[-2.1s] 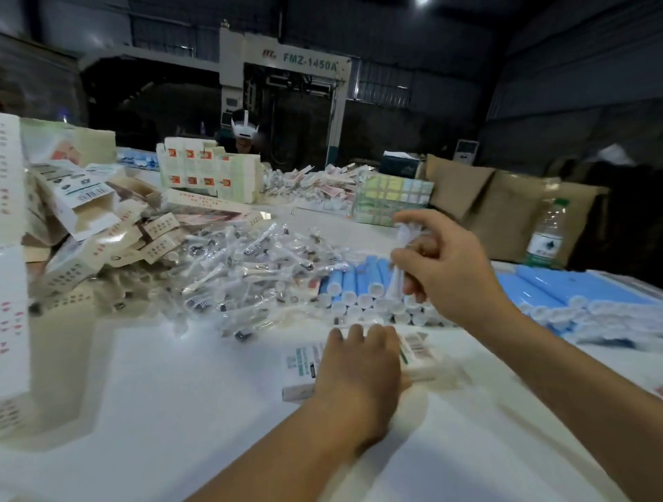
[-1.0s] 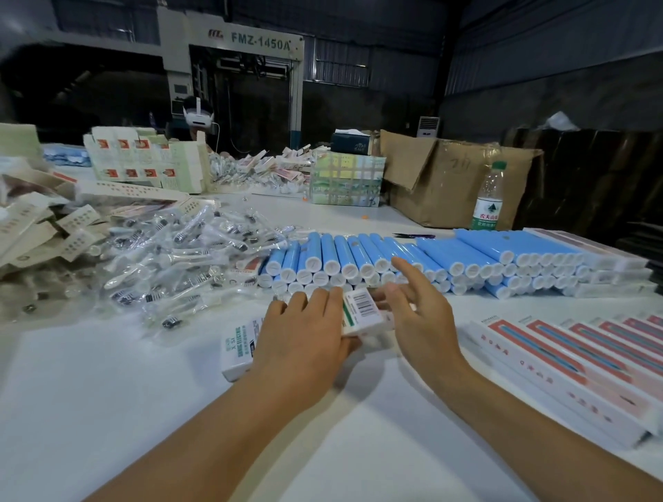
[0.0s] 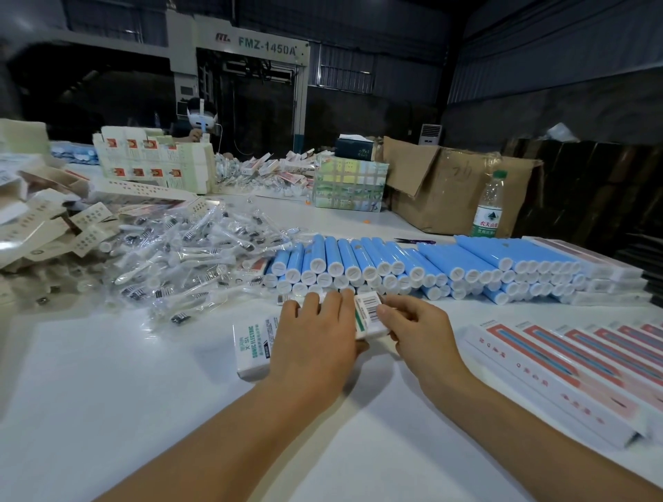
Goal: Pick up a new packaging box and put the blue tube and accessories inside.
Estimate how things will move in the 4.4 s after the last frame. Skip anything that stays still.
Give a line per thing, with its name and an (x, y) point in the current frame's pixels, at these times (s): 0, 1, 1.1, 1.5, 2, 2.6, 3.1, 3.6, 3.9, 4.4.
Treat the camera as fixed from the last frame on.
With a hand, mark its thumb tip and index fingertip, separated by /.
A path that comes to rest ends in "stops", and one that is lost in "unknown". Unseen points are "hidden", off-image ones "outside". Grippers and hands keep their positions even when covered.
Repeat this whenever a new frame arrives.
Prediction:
white toothbrush packaging box: (311, 333) (318, 338) (316, 338) (314, 332) (319, 335) (307, 331) (308, 333) (309, 341) (315, 347) (300, 334)
left hand: (369, 328)/(344, 274) (360, 332)/(350, 275) (361, 335)/(348, 280) (369, 344)/(342, 292) (369, 354)/(344, 297) (352, 352)/(327, 296) (369, 325)/(345, 267) (362, 349)/(339, 289) (357, 374)/(339, 319) (363, 312)/(336, 260)
right hand: (376, 306)/(371, 296) (376, 306)/(368, 290) (372, 304)/(362, 294) (383, 303)/(361, 298) (388, 305)/(367, 288) (384, 303)/(379, 308) (392, 310)/(380, 314) (378, 308)/(373, 306) (378, 313)/(374, 311) (383, 299)/(376, 317)

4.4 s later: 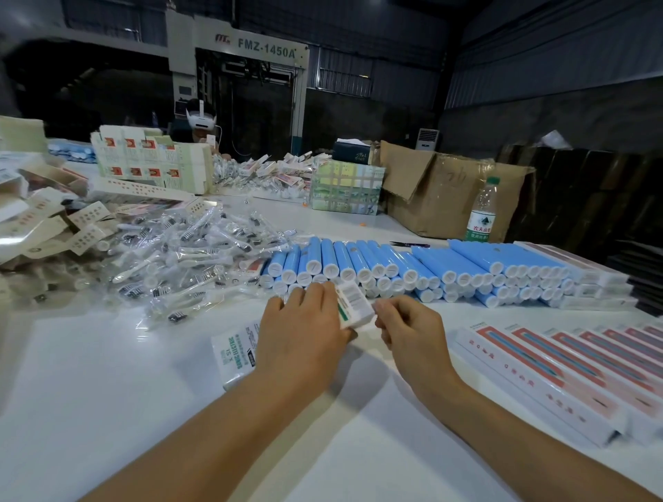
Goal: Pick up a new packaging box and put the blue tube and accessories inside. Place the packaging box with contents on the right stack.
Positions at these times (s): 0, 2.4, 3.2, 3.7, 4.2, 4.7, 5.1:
white toothbrush packaging box: (295, 333) hidden hidden (542, 360) stops
white toothbrush packaging box: hidden outside (91, 336) (258, 282) (276, 279) (277, 311) (279, 337)

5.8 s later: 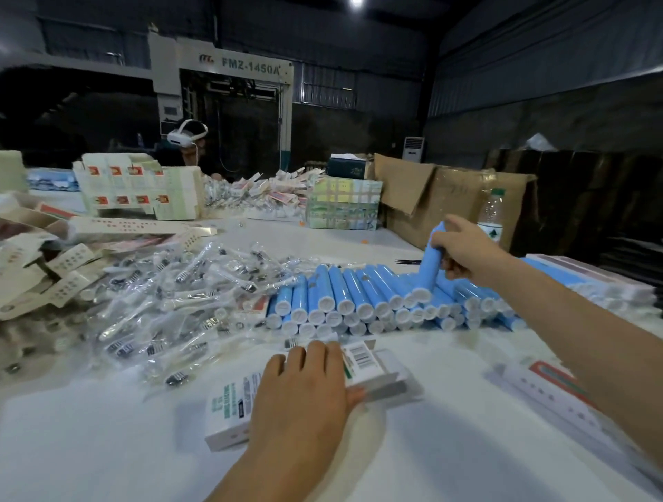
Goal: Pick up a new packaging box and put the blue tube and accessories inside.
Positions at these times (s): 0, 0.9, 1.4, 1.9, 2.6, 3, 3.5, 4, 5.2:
white toothbrush packaging box: (295, 393) (313, 398) hidden hidden (318, 393) (303, 387) (312, 396) (313, 405) (316, 397)
right hand: (432, 244)/(435, 222) (427, 314)/(412, 321) unknown

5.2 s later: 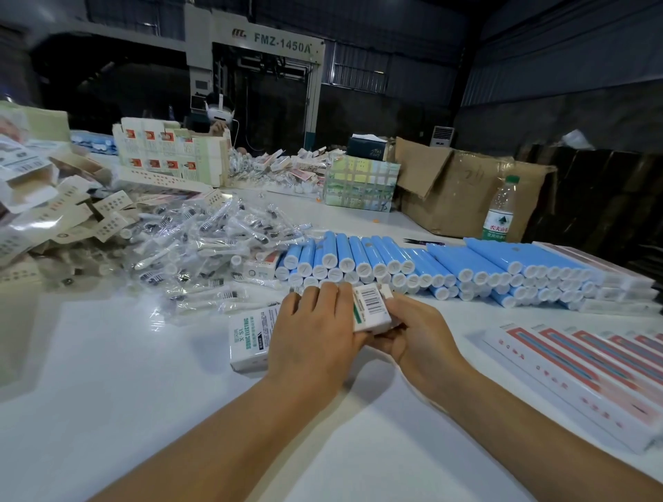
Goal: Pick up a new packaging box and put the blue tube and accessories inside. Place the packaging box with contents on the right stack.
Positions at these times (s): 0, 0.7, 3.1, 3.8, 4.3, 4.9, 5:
white toothbrush packaging box: (309, 326) (303, 326) (650, 387) hidden hidden hidden hidden
white toothbrush packaging box: outside outside outside outside (53, 279) (119, 256) (128, 253)
left hand: (356, 344)/(331, 298) (361, 329)/(331, 283) (348, 305)/(352, 313) (352, 321)/(360, 331) unknown
right hand: (380, 305)/(359, 299) (374, 306)/(367, 293) (576, 355)/(567, 333) (373, 332)/(366, 343) unknown

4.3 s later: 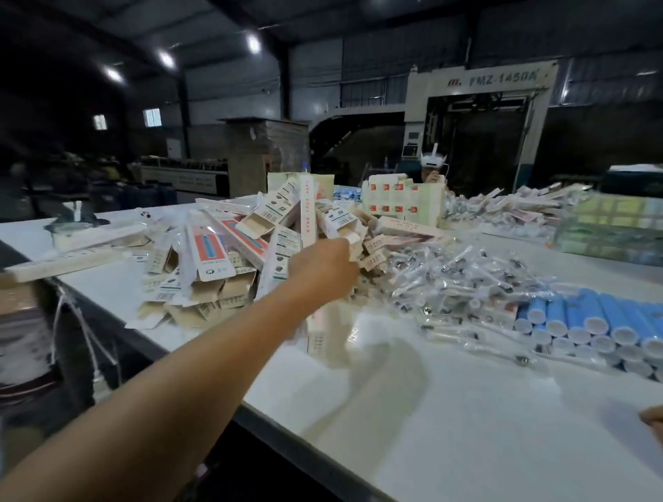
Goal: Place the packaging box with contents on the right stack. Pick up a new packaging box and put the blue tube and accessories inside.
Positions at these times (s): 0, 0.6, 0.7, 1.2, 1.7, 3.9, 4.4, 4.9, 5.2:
white toothbrush packaging box: (356, 293) (380, 283) (383, 282) (539, 399) (533, 399) hidden hidden hidden (548, 386)
wrapped white brush head: hidden hidden hidden hidden hidden (452, 336) (520, 346) (650, 365) outside

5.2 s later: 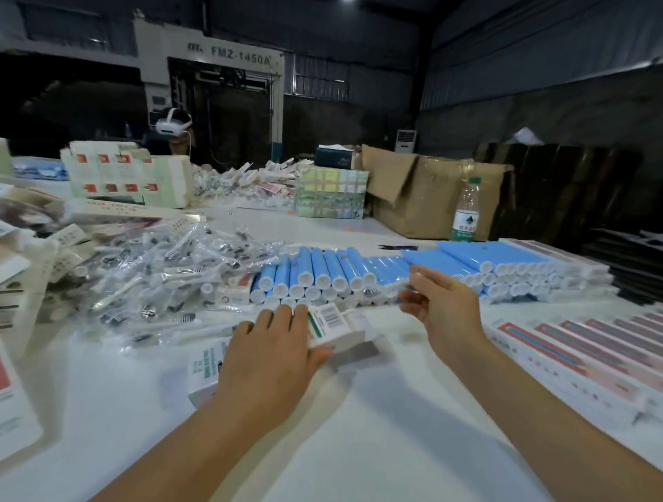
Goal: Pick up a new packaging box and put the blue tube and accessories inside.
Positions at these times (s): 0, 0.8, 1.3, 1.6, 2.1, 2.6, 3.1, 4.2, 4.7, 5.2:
white toothbrush packaging box: (275, 352) (282, 343) (283, 350) (291, 355) (289, 346) (296, 361) (291, 351) (280, 352) (276, 354) (286, 364)
left hand: (332, 337)/(305, 300) (336, 327)/(305, 280) (343, 338)/(311, 290) (344, 372)/(309, 326) (349, 331)/(313, 279) (345, 380)/(315, 327) (336, 369)/(308, 317) (331, 362)/(298, 316) (326, 370)/(294, 320) (344, 382)/(310, 328)
right hand: (409, 279)/(405, 271) (387, 298)/(381, 300) (362, 320)/(369, 288) (365, 319)/(351, 315) (371, 295)/(390, 276) (353, 319)/(345, 339) (364, 317)/(343, 311) (357, 321)/(360, 333) (352, 328)/(351, 334) (357, 328)/(348, 324)

